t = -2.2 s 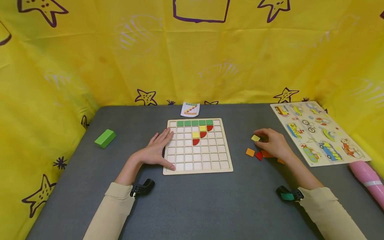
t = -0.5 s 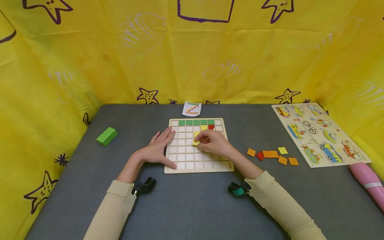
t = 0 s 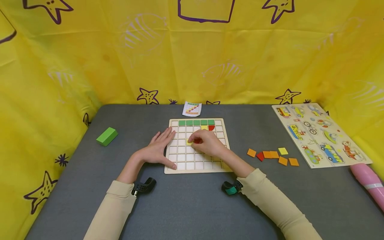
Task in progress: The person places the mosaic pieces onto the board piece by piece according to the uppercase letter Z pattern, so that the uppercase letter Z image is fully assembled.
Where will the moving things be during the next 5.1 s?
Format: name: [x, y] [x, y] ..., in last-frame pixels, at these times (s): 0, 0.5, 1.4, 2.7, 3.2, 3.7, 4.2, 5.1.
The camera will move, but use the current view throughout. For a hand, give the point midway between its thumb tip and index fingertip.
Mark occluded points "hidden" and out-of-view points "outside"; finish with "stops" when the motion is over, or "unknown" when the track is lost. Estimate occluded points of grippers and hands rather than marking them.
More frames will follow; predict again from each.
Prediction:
red quarter-circle tile: [260, 157] [260, 157] [260, 156] [244, 160] [221, 156] [199, 151] [191, 149] [189, 149]
right hand: [188, 144] [201, 145] [260, 155] [240, 161] [217, 158] [195, 153] [186, 150] [188, 149]

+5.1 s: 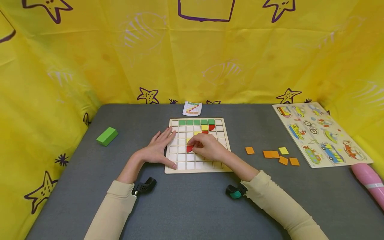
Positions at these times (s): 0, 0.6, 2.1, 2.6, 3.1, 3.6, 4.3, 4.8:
yellow square tile: [284, 151] [284, 151] [274, 145] [255, 141] [250, 141] [234, 139] [196, 147] [182, 149]
right hand: [188, 148] [204, 148] [268, 144] [256, 142] [251, 142] [233, 141] [196, 150] [182, 151]

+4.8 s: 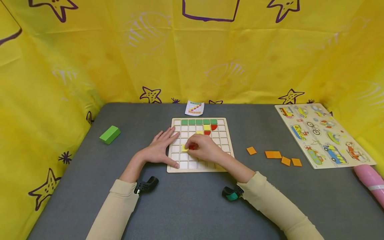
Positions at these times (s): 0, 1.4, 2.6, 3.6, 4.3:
orange square tile: [251, 151] hidden [249, 151] [215, 149] [189, 155]
right hand: [184, 150] [222, 150] [251, 152] [215, 152] [190, 156]

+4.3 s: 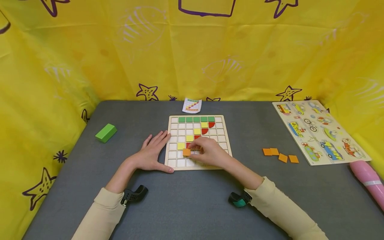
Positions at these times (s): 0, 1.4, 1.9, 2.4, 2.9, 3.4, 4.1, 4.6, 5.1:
orange square tile: [267, 152] [267, 152] [267, 152] [267, 152] [267, 151] [259, 151] [227, 151] [212, 153] [198, 155]
right hand: [187, 154] [207, 156] [230, 156] [255, 153] [264, 152] [257, 152] [225, 152] [209, 156] [195, 158]

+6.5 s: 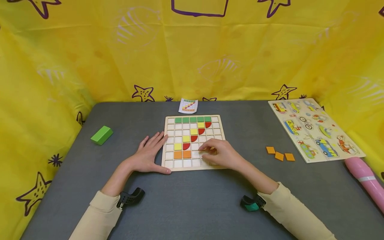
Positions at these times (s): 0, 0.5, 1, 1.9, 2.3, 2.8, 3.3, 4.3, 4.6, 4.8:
orange square tile: [271, 150] [271, 150] [267, 151] [262, 153] [253, 154] [250, 154] [241, 152] [199, 153] [196, 154] [196, 154]
right hand: [199, 155] [222, 153] [250, 149] [256, 150] [250, 153] [249, 154] [240, 152] [199, 157] [196, 156] [195, 156]

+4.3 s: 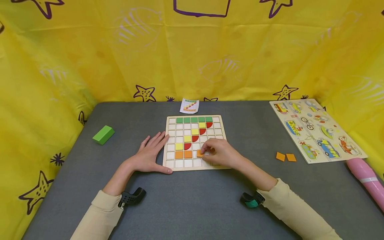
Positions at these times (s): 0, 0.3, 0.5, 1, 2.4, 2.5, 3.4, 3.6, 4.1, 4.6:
orange square tile: [280, 157] [280, 157] [280, 157] [280, 157] [281, 156] [279, 155] [261, 155] [258, 155] [241, 152] [221, 153]
right hand: [201, 157] [198, 156] [197, 156] [208, 154] [273, 153] [271, 153] [258, 154] [256, 154] [239, 152] [220, 155]

